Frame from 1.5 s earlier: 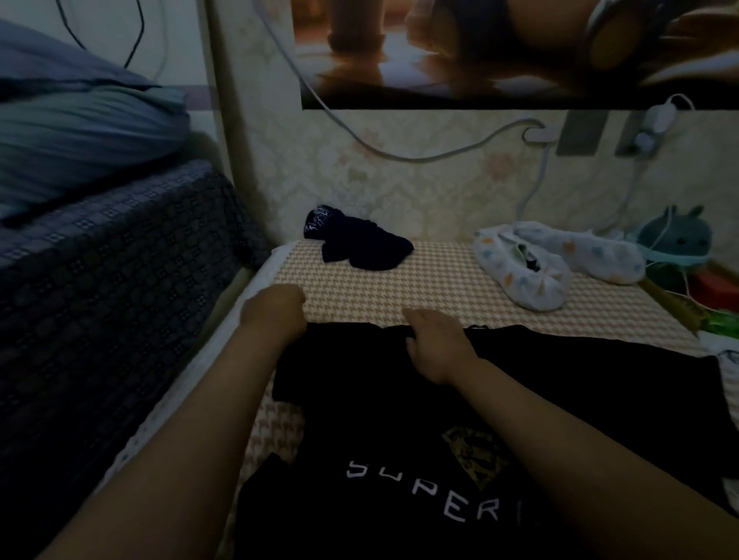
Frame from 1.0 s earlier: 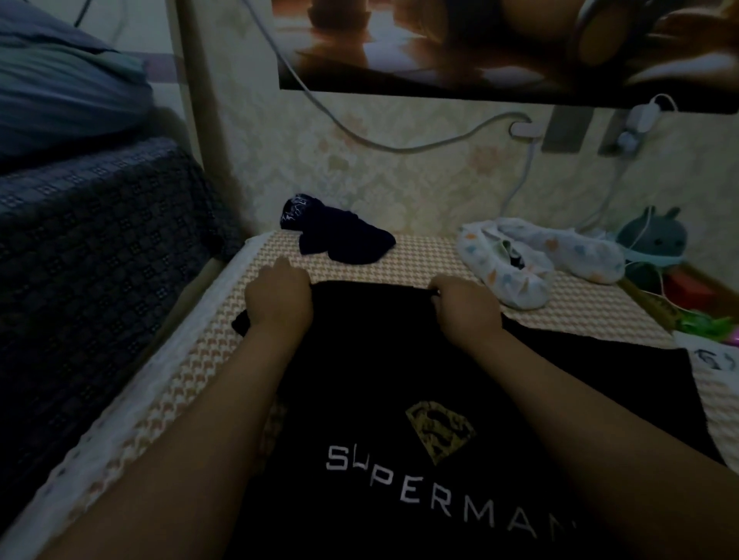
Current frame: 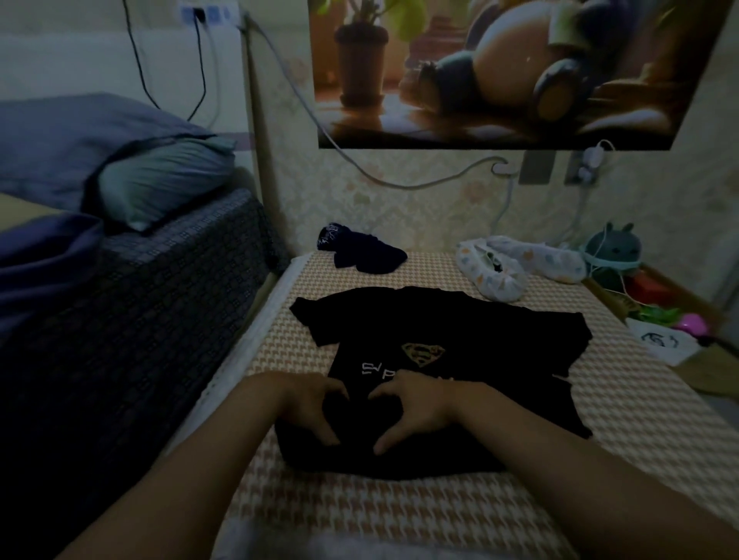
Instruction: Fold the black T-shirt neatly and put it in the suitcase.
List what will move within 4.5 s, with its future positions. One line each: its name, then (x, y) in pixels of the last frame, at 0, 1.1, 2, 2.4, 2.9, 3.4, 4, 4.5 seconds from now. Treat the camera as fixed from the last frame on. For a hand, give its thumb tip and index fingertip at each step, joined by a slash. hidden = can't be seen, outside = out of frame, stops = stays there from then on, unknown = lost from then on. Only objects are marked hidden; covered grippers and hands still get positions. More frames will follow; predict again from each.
black Superman T-shirt: (433, 375) (438, 403) (448, 324) (439, 326) (454, 349) (450, 366) (438, 371) (446, 389)
left hand: (334, 442)/(348, 404) (407, 495)/(432, 467) (401, 296)/(400, 261) (405, 361)/(413, 335) (391, 368)/(407, 369) (369, 401)/(342, 372) (320, 414)/(311, 415) (334, 330)/(338, 342)
right hand: (372, 450)/(371, 393) (539, 520)/(516, 470) (508, 290)/(515, 278) (485, 380)/(476, 333) (556, 396)/(530, 378) (431, 444)/(413, 401) (397, 429)/(382, 408) (393, 359)/(382, 320)

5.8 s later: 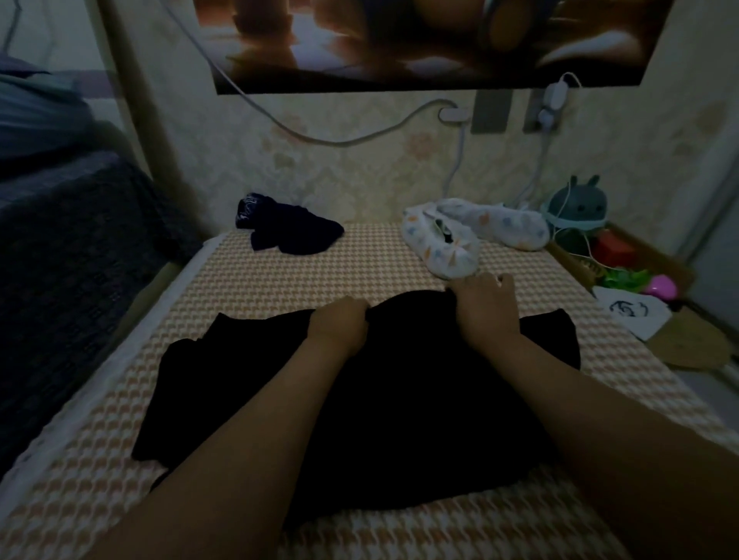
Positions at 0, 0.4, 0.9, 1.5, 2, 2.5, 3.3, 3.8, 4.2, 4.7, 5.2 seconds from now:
black Superman T-shirt: (387, 398) (383, 399) (359, 385) (363, 400) (362, 415) (386, 408) (360, 444) (350, 428) (355, 408) (428, 430) (398, 432)
left hand: (365, 316)/(366, 313) (390, 322)/(384, 304) (490, 402)/(473, 357) (472, 431)/(475, 420) (483, 464)/(468, 410) (187, 462)/(164, 490) (285, 489)/(299, 417) (481, 458)/(478, 399) (545, 351)/(545, 350) (554, 314)/(549, 321) (421, 330)/(407, 340)
right hand: (451, 292)/(456, 300) (461, 310)/(456, 310) (539, 381)/(543, 371) (574, 380)/(531, 376) (544, 446)/(529, 393) (356, 470)/(340, 429) (389, 451)/(380, 403) (549, 405)/(538, 379) (576, 377)/(584, 356) (555, 357)/(561, 341) (509, 388)/(539, 391)

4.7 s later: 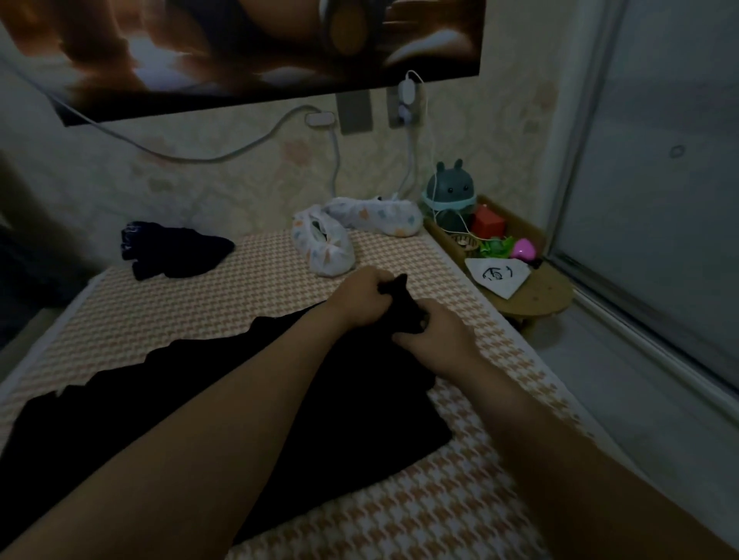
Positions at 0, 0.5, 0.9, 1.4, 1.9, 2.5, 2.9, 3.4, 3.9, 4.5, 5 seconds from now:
black Superman T-shirt: (289, 421) (245, 431) (172, 466) (176, 458) (174, 455) (152, 460) (125, 477) (140, 475) (123, 477) (230, 438) (231, 423)
left hand: (392, 294)/(391, 301) (267, 332)/(248, 344) (112, 402)/(136, 414) (96, 402)/(99, 411) (172, 473)/(174, 404) (101, 481)/(145, 474) (79, 462)/(105, 457) (6, 487)/outside (9, 473)/outside (221, 435)/(241, 415) (244, 472)/(235, 399)
right hand: (393, 332)/(403, 316) (346, 368)/(361, 366) (157, 433)/(155, 438) (229, 422)/(245, 374) (223, 412)/(240, 360) (183, 486)/(206, 424) (145, 492)/(115, 440) (27, 438)/(14, 424) (58, 400)/(55, 400) (302, 348)/(263, 335) (254, 422)/(267, 374)

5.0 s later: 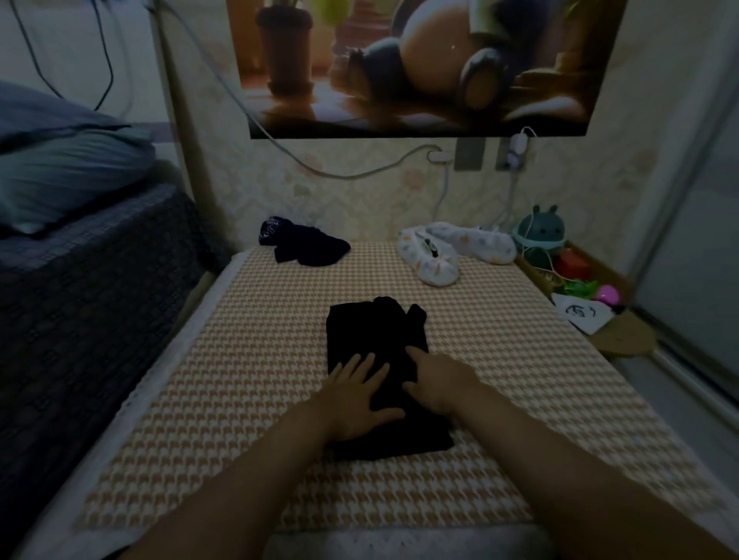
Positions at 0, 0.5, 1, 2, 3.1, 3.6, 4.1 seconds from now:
left hand: (401, 408)/(386, 359) (398, 358)/(399, 355) (400, 310)/(400, 308) (360, 299)/(373, 297) (395, 406)/(386, 365) (361, 442)/(379, 390) (379, 416)/(377, 376)
right hand: (403, 377)/(407, 347) (430, 343)/(441, 358) (413, 348)/(419, 351) (370, 354)/(373, 351) (397, 373)/(401, 354) (406, 456)/(386, 384) (415, 396)/(431, 403)

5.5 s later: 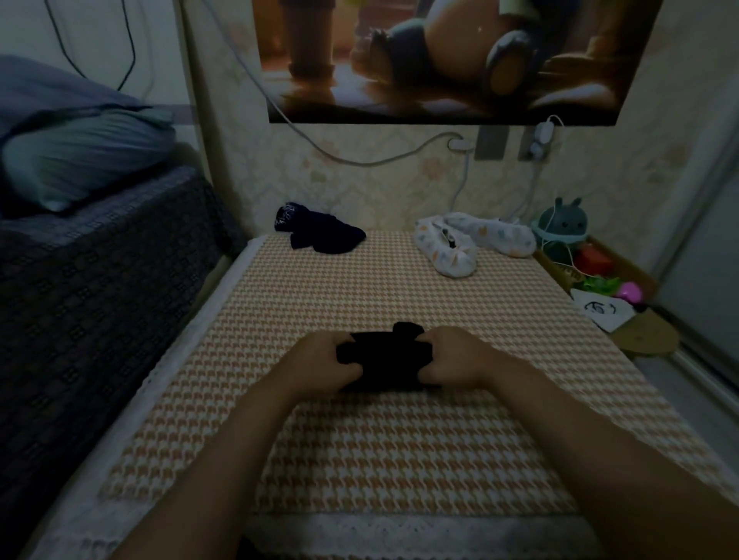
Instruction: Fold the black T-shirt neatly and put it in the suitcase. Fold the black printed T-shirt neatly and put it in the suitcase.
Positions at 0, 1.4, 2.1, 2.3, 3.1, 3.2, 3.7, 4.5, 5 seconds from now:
black Superman T-shirt: (388, 360) (384, 382) (431, 362) (492, 332) (564, 365) (564, 363) (562, 368) hidden hidden
left hand: (355, 367)/(349, 371) (369, 333)/(352, 356) (430, 320)/(426, 311) (495, 288)/(490, 266) (582, 347)/(571, 323) (573, 331)/(563, 313) (561, 323)/(540, 309) (318, 246)/(316, 244) (314, 259)/(310, 232)
right hand: (422, 373)/(433, 370) (385, 358)/(398, 355) (428, 353)/(417, 331) (497, 324)/(489, 319) (591, 349)/(585, 324) (595, 351)/(587, 325) (564, 328)/(565, 312) (329, 259)/(329, 244) (321, 251)/(322, 246)

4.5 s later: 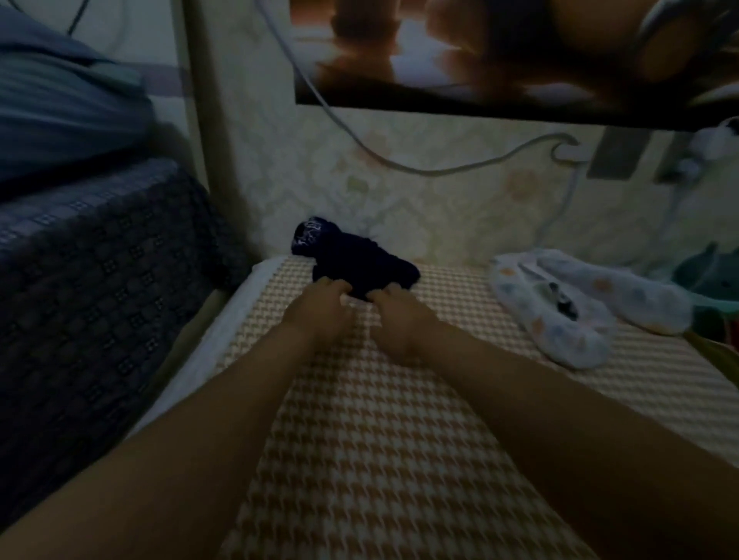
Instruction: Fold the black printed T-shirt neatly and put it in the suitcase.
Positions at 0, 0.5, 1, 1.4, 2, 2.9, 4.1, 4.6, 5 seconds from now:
dark T-shirt with white tree print: (356, 260) (350, 269) (381, 367) outside outside outside (461, 417) (456, 454) (448, 469)
left hand: (357, 302)/(351, 291) (346, 315)/(344, 272) (406, 436)/(414, 437) outside (416, 535)/(424, 433) (376, 542)/(384, 504) (372, 460)/(407, 438) (255, 460)/(262, 449) outside
right hand: (371, 321)/(370, 292) (359, 305)/(359, 295) (472, 458)/(446, 459) outside outside/(552, 554) outside/(630, 492) (571, 481)/(561, 473) (606, 468)/(602, 490) outside/(519, 550)

